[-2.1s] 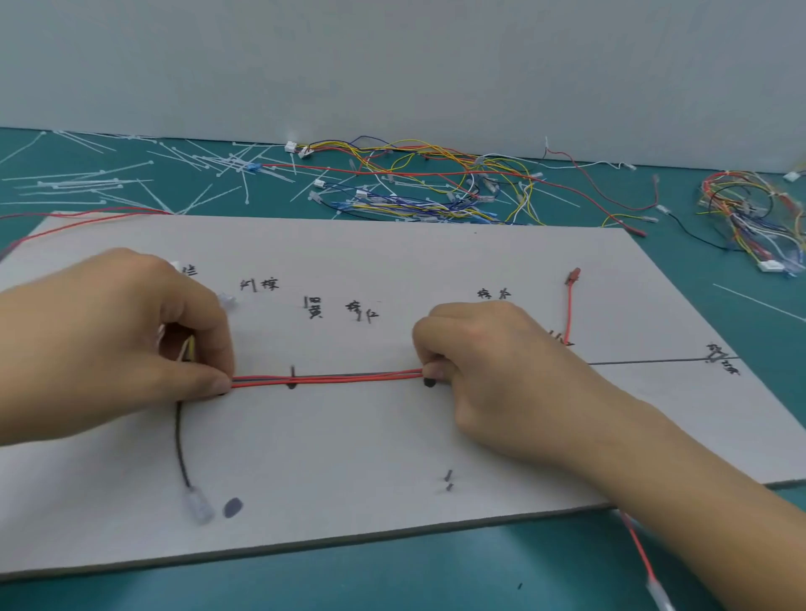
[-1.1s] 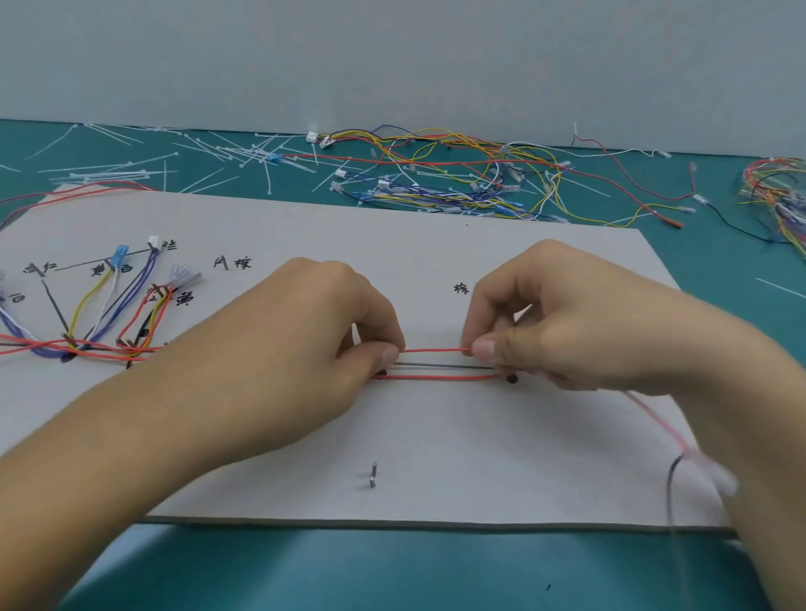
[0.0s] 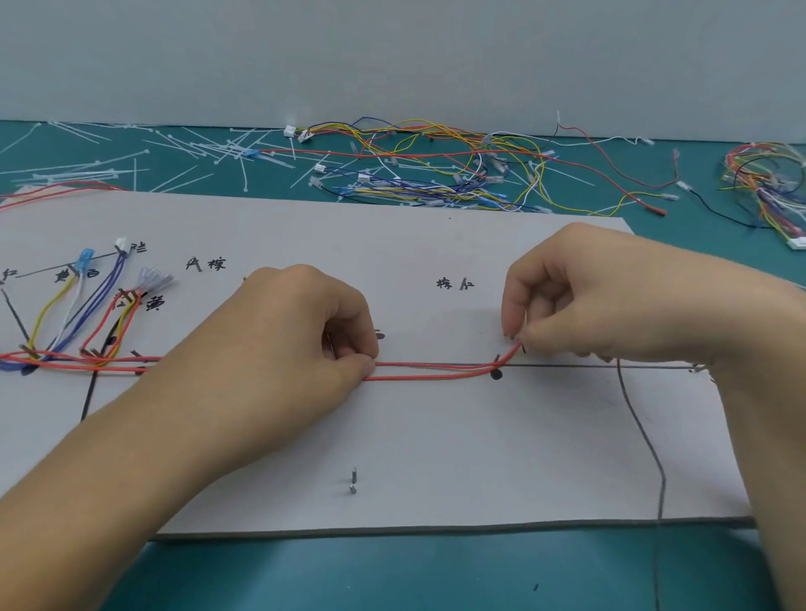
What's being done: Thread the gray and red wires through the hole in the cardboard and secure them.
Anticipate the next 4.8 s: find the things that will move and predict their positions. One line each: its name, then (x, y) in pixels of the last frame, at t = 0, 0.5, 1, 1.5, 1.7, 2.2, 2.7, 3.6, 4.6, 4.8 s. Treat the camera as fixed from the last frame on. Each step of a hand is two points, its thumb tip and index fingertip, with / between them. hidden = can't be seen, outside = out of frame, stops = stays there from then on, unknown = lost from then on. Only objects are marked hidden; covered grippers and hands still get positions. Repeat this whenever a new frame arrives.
left hand: (356, 355)/(364, 366) (363, 358)/(369, 367) (363, 361)/(381, 367) stops
right hand: (527, 333)/(509, 328) (559, 319)/(547, 317) (532, 346)/(527, 352) (501, 298)/(516, 297) (503, 277)/(501, 287) (517, 289)/(497, 296) (477, 283)/(489, 288) (440, 270)/(464, 296) (514, 399)/(495, 391) (526, 407)/(510, 406)

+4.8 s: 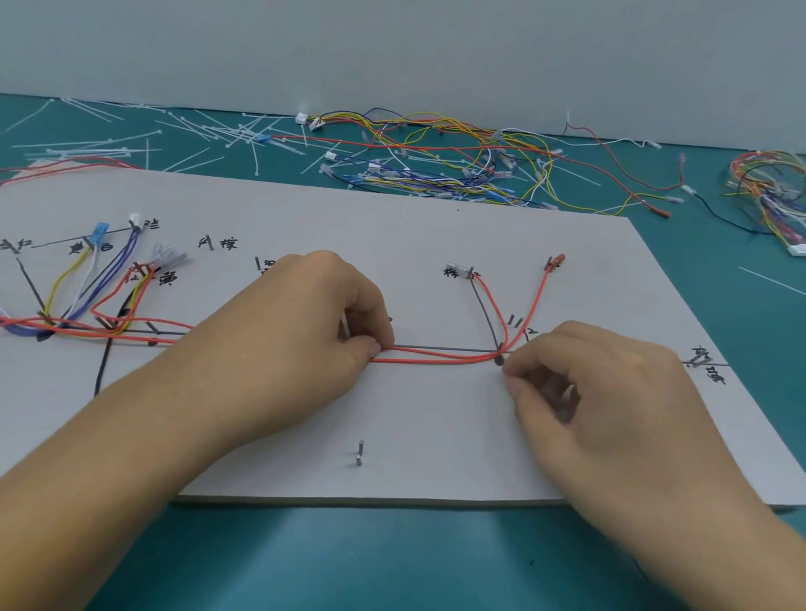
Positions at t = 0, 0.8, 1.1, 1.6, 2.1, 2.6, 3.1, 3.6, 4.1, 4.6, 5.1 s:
red wire with gray lead and clear terminals: (441, 355) (537, 360) (517, 330) (513, 332) (447, 313) (446, 317) (445, 317) (447, 318) (449, 314) (397, 354) (379, 352)
left hand: (368, 338)/(384, 352) (503, 340)/(510, 342) (497, 338)/(500, 347) (492, 337)/(498, 349) (433, 342)/(439, 350) (442, 333)/(441, 348) (441, 335)/(438, 349) (441, 339)/(436, 348) (438, 346)/(447, 342) (336, 349)/(341, 308) (236, 337)/(236, 294)
right hand: (528, 392)/(512, 390) (559, 367)/(570, 369) (534, 327)/(521, 326) (522, 319)/(515, 327) (561, 343)/(567, 338) (655, 349)/(651, 341) (661, 357)/(681, 348) (675, 350)/(665, 348) (693, 356)/(659, 341) (479, 319)/(460, 308) (468, 307)/(455, 315)

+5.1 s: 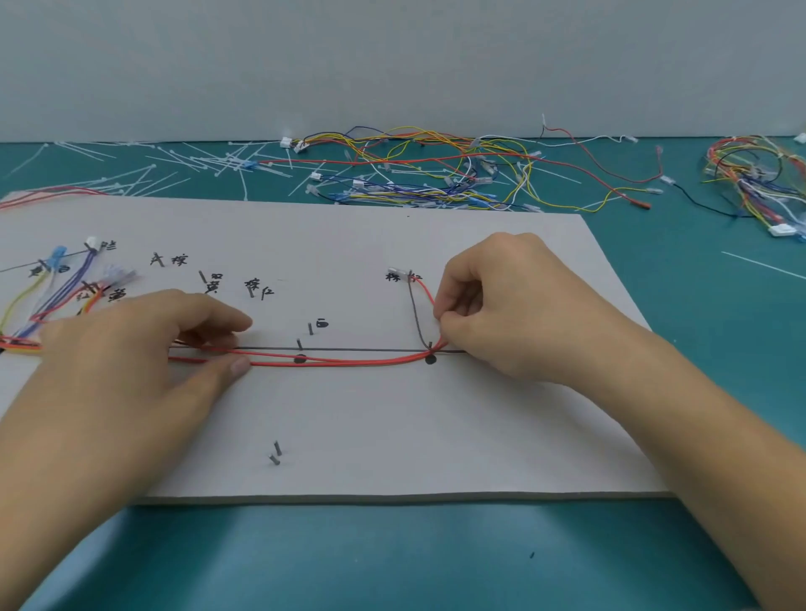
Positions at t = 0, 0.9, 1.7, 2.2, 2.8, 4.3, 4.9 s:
red wire with gray lead and clear terminals: (371, 363) (584, 364) (301, 381) (294, 384) (295, 384) (317, 378) (306, 381)
left hand: (233, 358)/(230, 317) (278, 348)/(282, 387) (267, 350)/(299, 348) (270, 368)/(294, 365) (285, 372)/(290, 367) (196, 353)/(184, 334) (115, 410)/(110, 367)
right hand: (455, 312)/(443, 321) (683, 327)/(668, 307) (331, 390)/(319, 397) (328, 394)/(307, 401) (323, 395)/(303, 400) (355, 385)/(326, 383) (349, 378)/(333, 389)

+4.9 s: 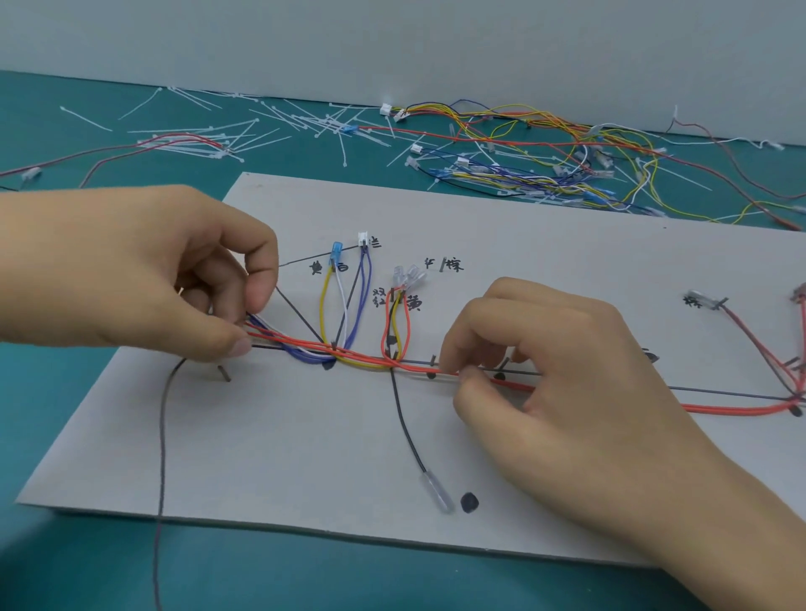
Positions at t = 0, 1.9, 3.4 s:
red wire with gray lead and clear terminals: (428, 370) (706, 415) (706, 415)
gray wire with blue connector: (162, 485) (301, 506) (542, 487)
left hand: (239, 366)/(228, 320) (277, 430)/(272, 405) (513, 475)/(513, 473)
right hand: (473, 375)/(457, 385) (464, 383)/(445, 392) (512, 313)/(502, 313)

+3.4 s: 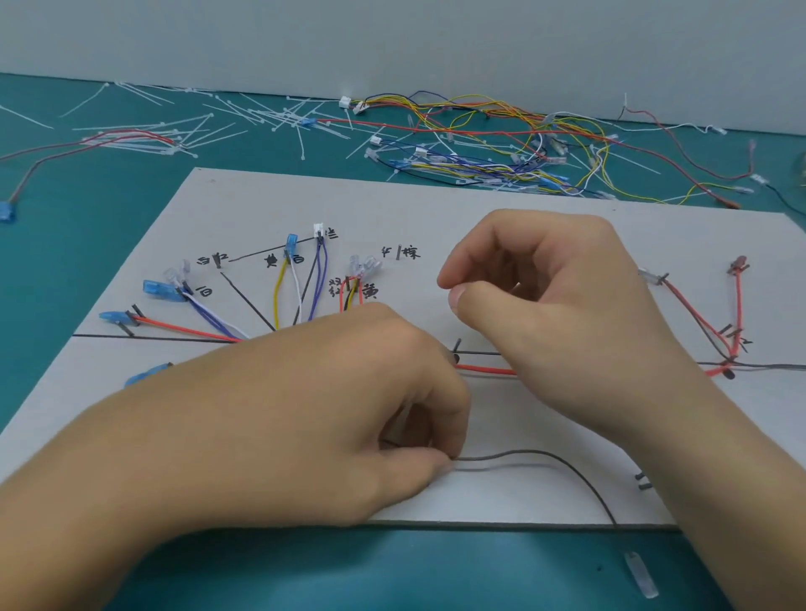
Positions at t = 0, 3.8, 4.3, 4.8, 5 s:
gray wire with blue connector: (485, 457) hidden hidden (508, 484) (508, 484)
right hand: (459, 294)/(447, 294) (486, 275)/(470, 276) (463, 301)/(459, 309) (461, 323)/(453, 329) (457, 329)/(448, 328)

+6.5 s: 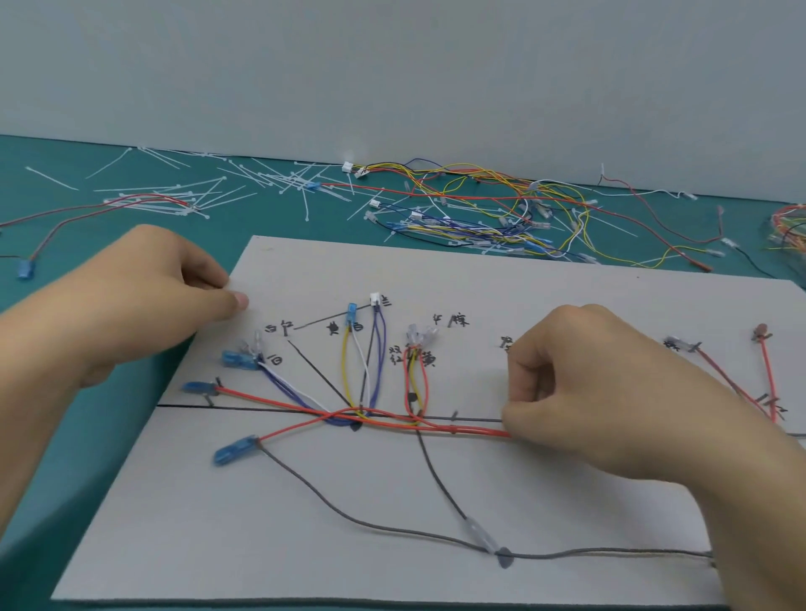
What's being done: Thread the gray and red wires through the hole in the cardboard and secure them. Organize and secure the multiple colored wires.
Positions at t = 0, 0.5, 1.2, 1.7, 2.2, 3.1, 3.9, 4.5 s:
white cardboard wiring board: (604, 485) (610, 486) (609, 501) stops
multicolored wire set with white connector: (401, 168) (401, 168) (401, 168) (401, 168) (401, 168) (401, 168) (471, 94) (363, 296)
left hand: (245, 298)/(225, 297) (257, 281)/(257, 271) (237, 273)/(247, 253) (282, 297)/(324, 293) (311, 312)/(329, 324) (291, 281)/(316, 277) (312, 289)/(335, 280) (374, 289)/(391, 252)
right hand: (517, 414)/(515, 409) (519, 396)/(530, 413) (483, 389)/(519, 406) (478, 390)/(521, 407) (473, 392)/(507, 405) (442, 192)/(415, 177) (470, 123)/(462, 138) (397, 319)/(404, 339)

